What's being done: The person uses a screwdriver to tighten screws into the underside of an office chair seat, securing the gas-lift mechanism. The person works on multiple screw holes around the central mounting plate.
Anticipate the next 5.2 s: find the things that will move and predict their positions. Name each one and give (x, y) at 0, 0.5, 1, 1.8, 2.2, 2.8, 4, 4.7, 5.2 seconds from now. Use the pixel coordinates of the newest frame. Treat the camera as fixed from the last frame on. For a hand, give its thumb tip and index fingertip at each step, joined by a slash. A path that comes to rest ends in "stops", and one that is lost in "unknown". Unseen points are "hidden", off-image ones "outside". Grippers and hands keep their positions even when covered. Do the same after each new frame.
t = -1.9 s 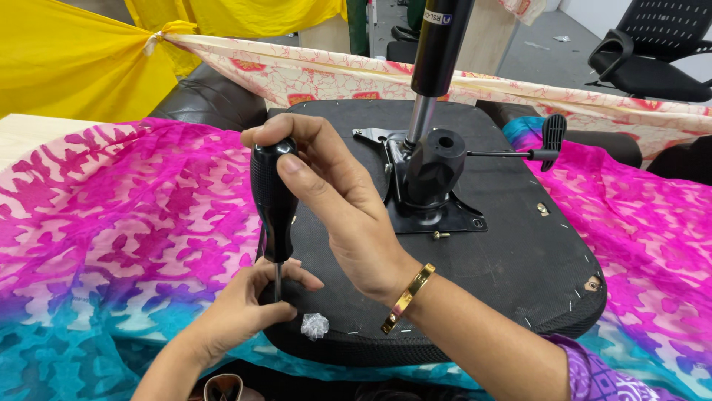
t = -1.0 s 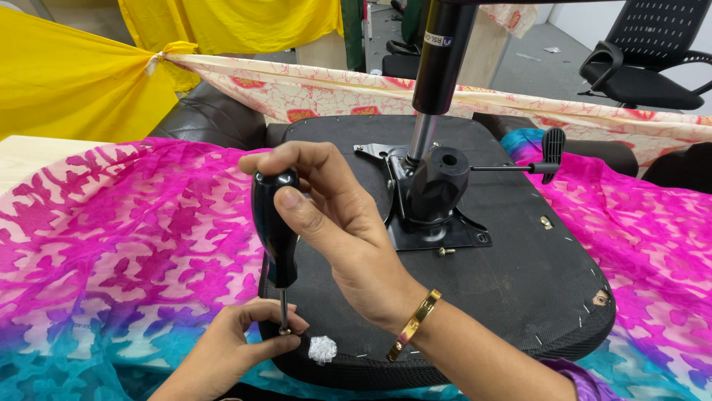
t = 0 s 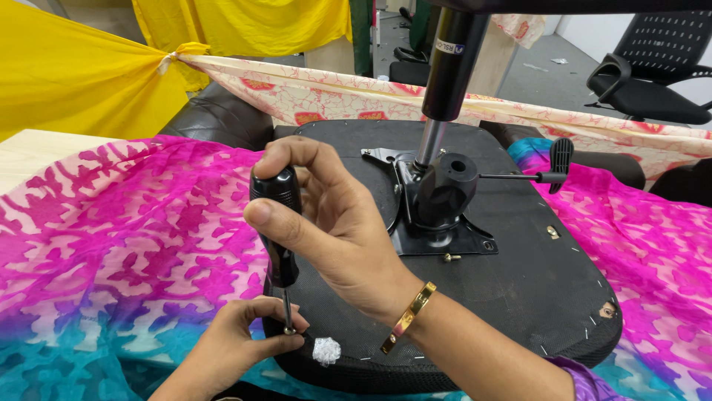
black-handled screwdriver: (280, 247) (267, 246) (271, 252) (267, 238) (270, 245) (261, 255) (265, 260) (263, 255) (268, 250)
left hand: (299, 344)/(300, 329) (300, 347)/(305, 330) (301, 342)/(303, 327) (300, 349)/(307, 331) (305, 350)/(310, 326) (301, 346)/(312, 326) (310, 341)/(309, 325) stops
right hand: (260, 213)/(261, 169) (270, 195)/(240, 170) (242, 223)/(239, 179) (267, 195)/(256, 160) (294, 192)/(260, 170) (278, 190)/(242, 192) (280, 187)/(241, 194) (254, 191)/(238, 192) (249, 202)/(245, 180)

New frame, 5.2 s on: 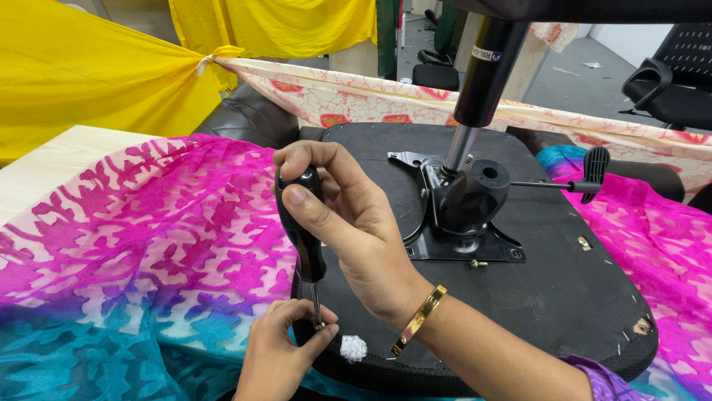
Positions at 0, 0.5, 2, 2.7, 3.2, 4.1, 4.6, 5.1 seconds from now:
black-handled screwdriver: (307, 242) (314, 246) (319, 248) (319, 252) (317, 260) (313, 256) (320, 247) (320, 248)
left hand: (334, 330)/(331, 315) (335, 331)/(329, 318) (326, 338)/(335, 318) stops
right hand: (292, 196)/(287, 175) (281, 207)/(294, 185) (321, 197)/(299, 186) (320, 211)/(296, 197) (299, 223)/(295, 208) (328, 211)/(285, 208) (337, 190)/(306, 210) (302, 217)/(302, 196)

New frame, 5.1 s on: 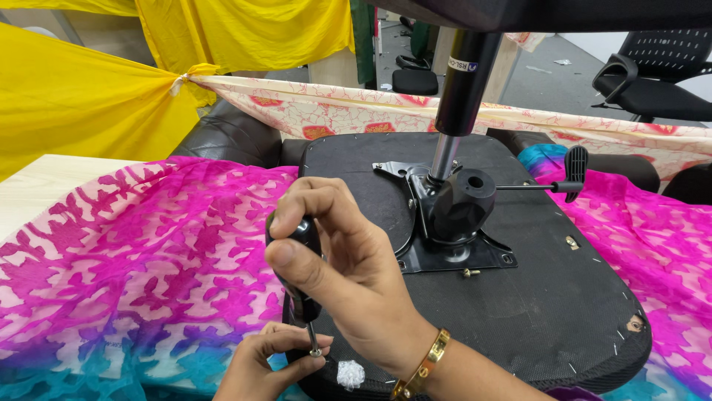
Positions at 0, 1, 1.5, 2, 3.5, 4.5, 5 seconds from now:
black-handled screwdriver: (301, 287) (410, 230) (453, 285) (442, 291) (354, 197) (326, 195) (322, 192)
metal screw: (316, 352) (316, 346) (342, 284) hidden (373, 280) stops
left hand: (323, 365)/(329, 340) (329, 345)/(315, 325) (356, 284)/(347, 272) (381, 271)/(351, 237) (315, 265)/(312, 248) (331, 251)/(322, 246) (325, 248)/(316, 245)
right hand: (279, 257)/(279, 232) (426, 197)/(456, 156) (500, 263)/(518, 256) (486, 269)/(492, 255) (354, 173)/(373, 119) (313, 172)/(327, 115) (308, 173)/(319, 118)

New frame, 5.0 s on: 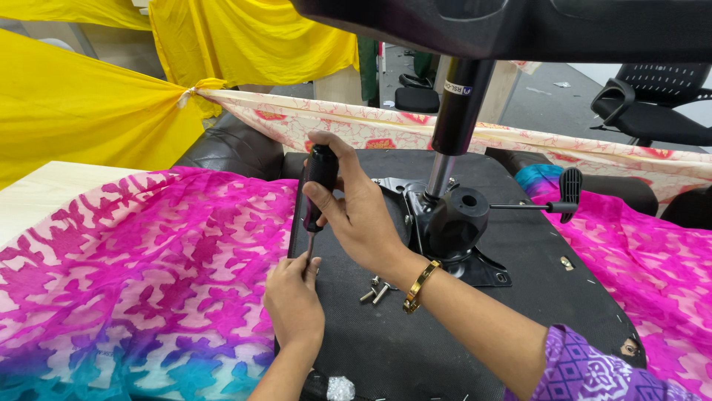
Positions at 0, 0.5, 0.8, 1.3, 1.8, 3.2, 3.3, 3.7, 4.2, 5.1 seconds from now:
black-handled screwdriver: (315, 206) (317, 209) (318, 212) (300, 213) (318, 228) (327, 197) (325, 196) (315, 193) (300, 200) (309, 202)
right hand: (302, 187)/(314, 134) (304, 197)/(331, 134) (301, 227)/(305, 208) (295, 232)/(278, 215) (303, 259)/(303, 249) (301, 236)/(311, 231) (305, 226)/(315, 240) (307, 207)/(324, 201) (287, 214)/(301, 194) (301, 218)/(294, 214)

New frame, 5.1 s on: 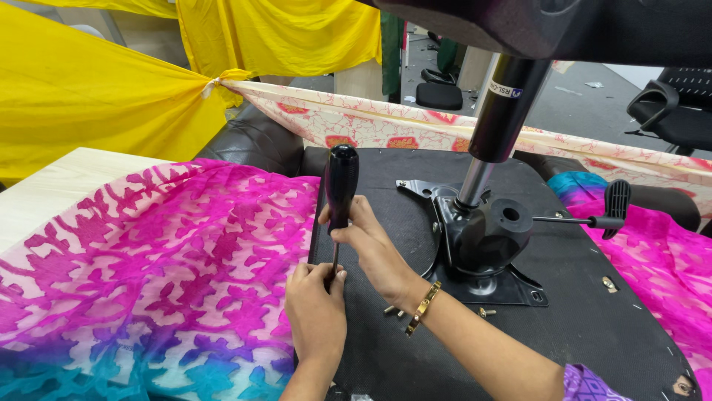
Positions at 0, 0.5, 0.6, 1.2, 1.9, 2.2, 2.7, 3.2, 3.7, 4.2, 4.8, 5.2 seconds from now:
black-handled screwdriver: (339, 208) (341, 209) (347, 205) (342, 206) (324, 208) (332, 207) (330, 204) (308, 218) (327, 208) (320, 214) (334, 204) (339, 206)
right hand: (330, 226)/(322, 220) (335, 225)/(332, 213) (343, 221)/(336, 208) (322, 230)/(341, 210) (320, 237)/(325, 215) (315, 235)/(336, 209) (319, 234)/(331, 207) (305, 250)/(314, 212) (319, 230)/(326, 211) (316, 236)/(322, 212) (339, 222)/(332, 207) (324, 233)/(337, 219)

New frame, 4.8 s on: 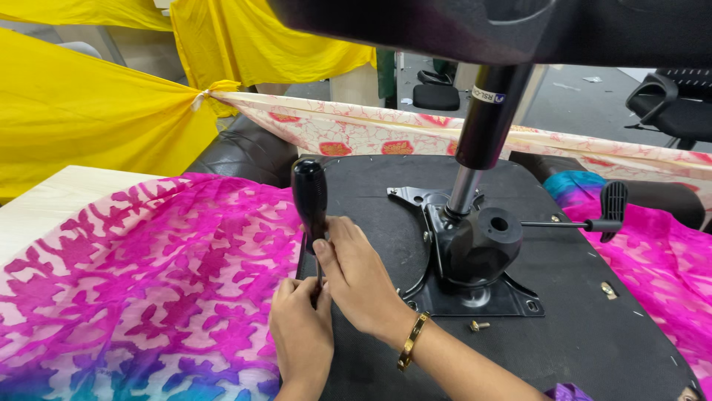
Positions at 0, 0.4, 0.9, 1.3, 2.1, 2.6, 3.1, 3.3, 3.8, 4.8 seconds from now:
black-handled screwdriver: (314, 221) (320, 222) (314, 220) (306, 229) (315, 216) (313, 220) (312, 209) (313, 211) (328, 215) (320, 216)
right hand: (318, 240)/(313, 224) (303, 251)/(319, 235) (300, 252)/(309, 230) (304, 263)/(300, 239) (296, 237)/(316, 202) (304, 240)/(308, 206) (285, 218)/(324, 138) (285, 205)/(316, 149) (309, 185)/(334, 147) (300, 168)/(314, 150)

